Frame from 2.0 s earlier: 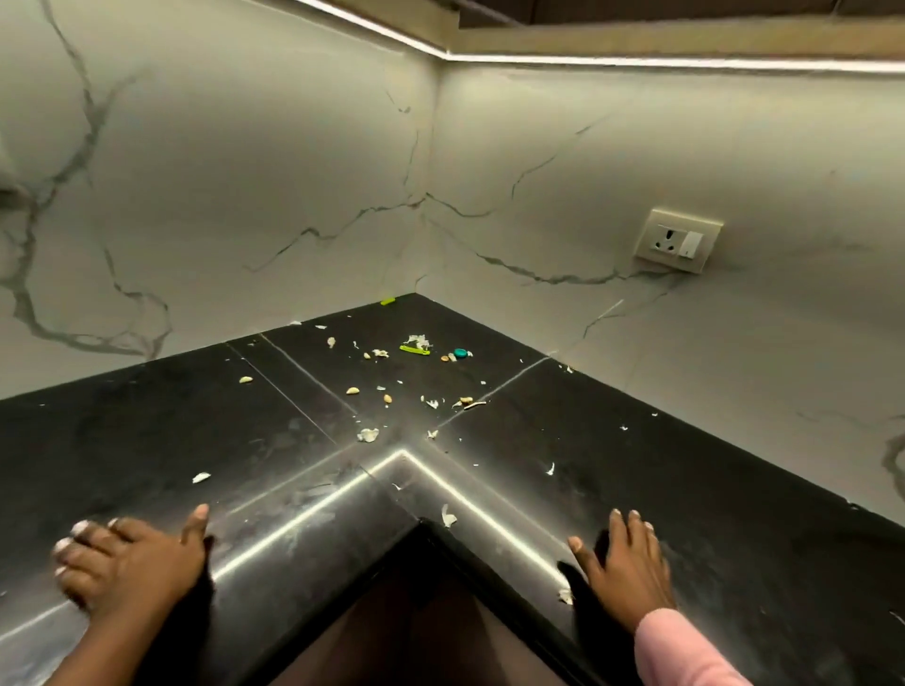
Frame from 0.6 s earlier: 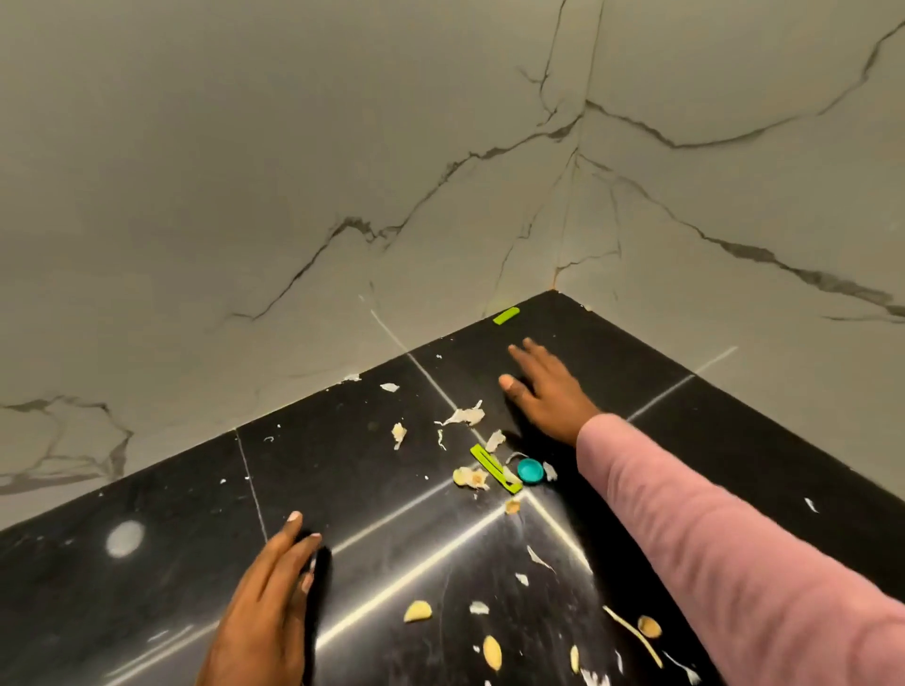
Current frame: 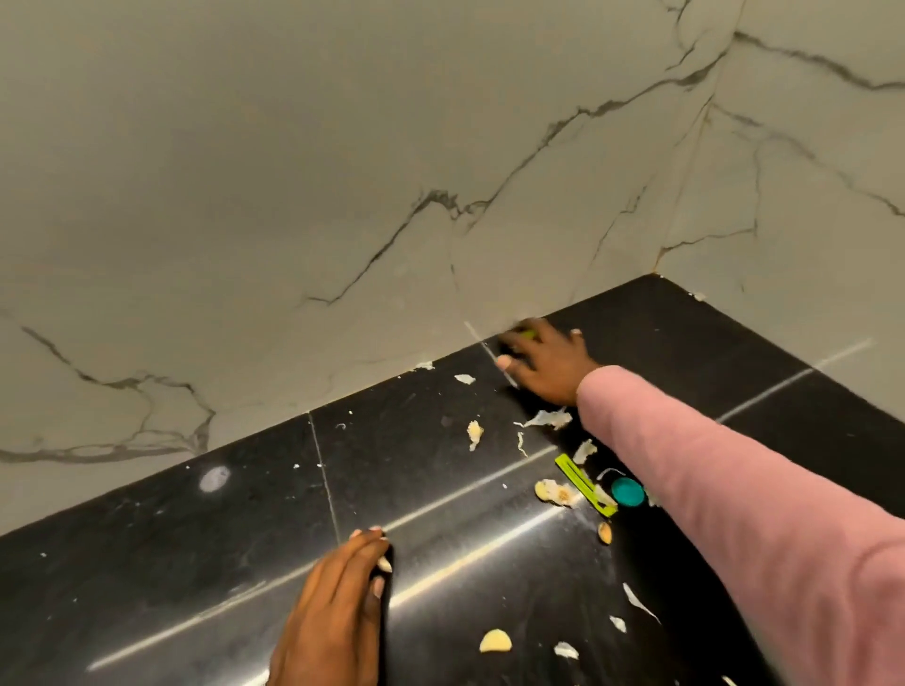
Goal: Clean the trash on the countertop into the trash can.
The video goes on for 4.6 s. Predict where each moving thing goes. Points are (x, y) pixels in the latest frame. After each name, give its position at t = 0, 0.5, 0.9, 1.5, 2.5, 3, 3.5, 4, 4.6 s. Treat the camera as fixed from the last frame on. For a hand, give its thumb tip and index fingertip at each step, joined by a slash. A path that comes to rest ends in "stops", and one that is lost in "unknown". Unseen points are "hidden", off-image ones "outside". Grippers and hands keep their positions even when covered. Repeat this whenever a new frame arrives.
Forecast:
green plastic clip: (529, 334) (619, 569) hidden hidden outside outside outside outside hidden
green plastic clip: (585, 485) (549, 578) (569, 664) hidden outside outside outside outside hidden
teal bottle cap: (628, 492) (628, 492) (628, 492) (628, 492) (628, 492) (628, 492) (628, 492) (594, 570) hidden
garlic peels and scraps: (560, 488) (584, 582) (524, 628) outside outside outside outside outside outside
left hand: (379, 579)/(395, 545) (390, 582)/(397, 540) (400, 593)/(392, 531) (391, 590)/(395, 535) outside/(534, 594) outside/(579, 646) outside outside outside
right hand: (499, 359)/(500, 337) (560, 541)/(515, 506) (543, 624)/(500, 551) outside/(450, 663) outside outside/(662, 610) unknown

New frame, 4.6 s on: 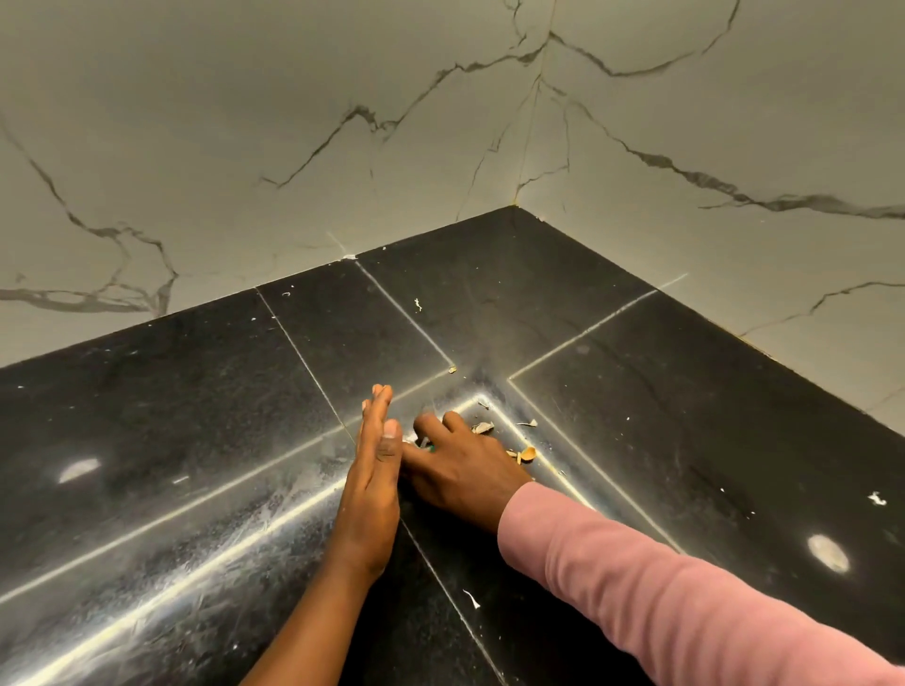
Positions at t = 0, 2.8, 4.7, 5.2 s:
garlic peels and scraps: (474, 443) (512, 543) outside (544, 564)
left hand: (393, 425)/(389, 383) (410, 455)/(426, 437) (448, 435)/(437, 429) unknown
right hand: (408, 474)/(407, 452) (515, 637)/(584, 533) outside unknown

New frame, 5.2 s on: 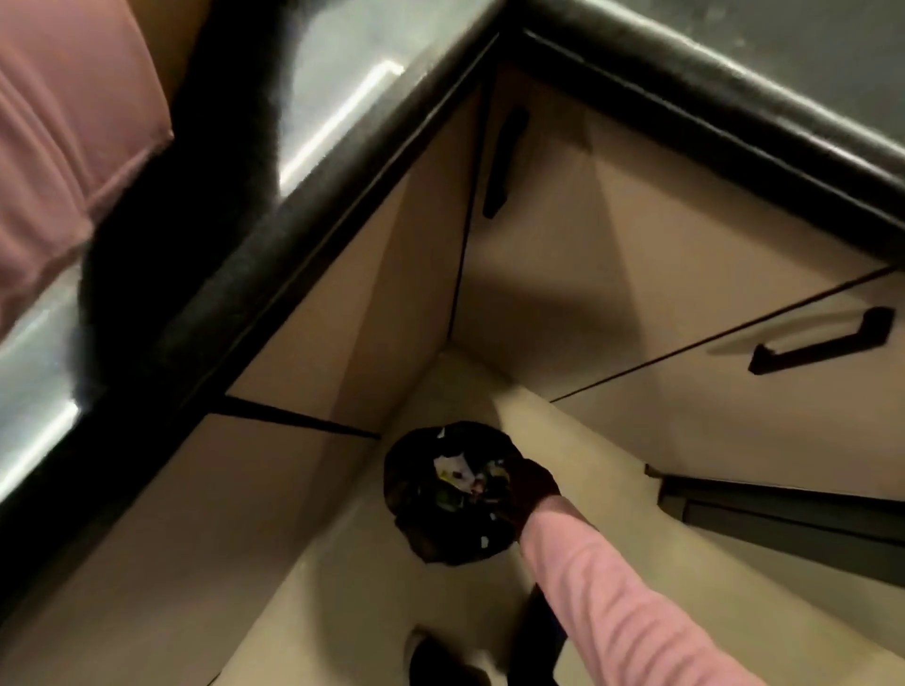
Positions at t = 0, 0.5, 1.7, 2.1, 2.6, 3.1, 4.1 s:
garlic peels and scraps: outside outside outside outside outside outside (462, 485)

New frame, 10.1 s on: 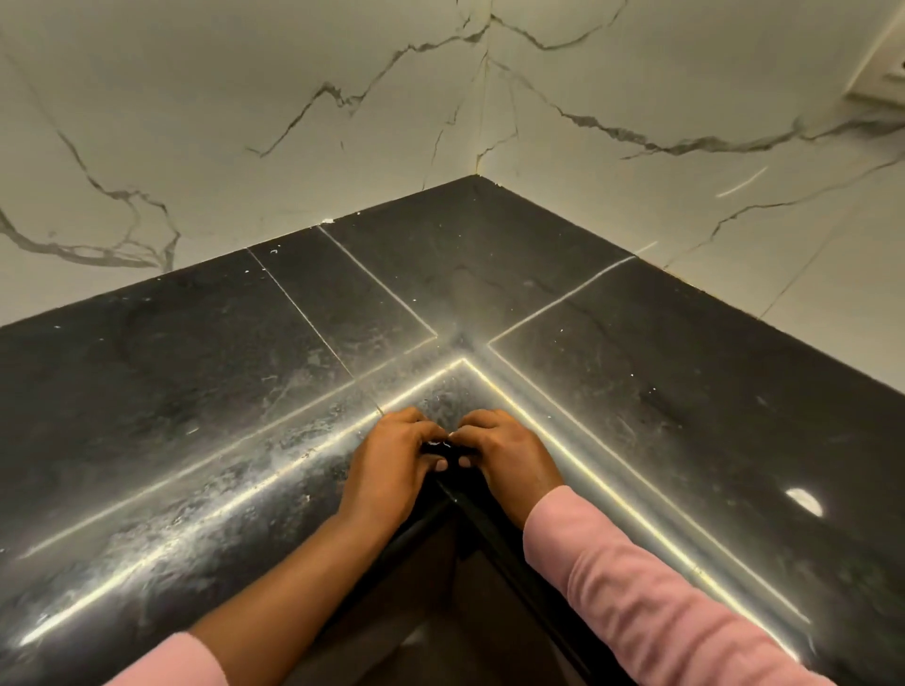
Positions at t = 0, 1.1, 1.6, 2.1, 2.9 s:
left hand: (440, 465)/(454, 443) (387, 532)/(393, 536) outside outside outside
right hand: (469, 469)/(450, 451) (490, 522)/(489, 519) outside outside outside

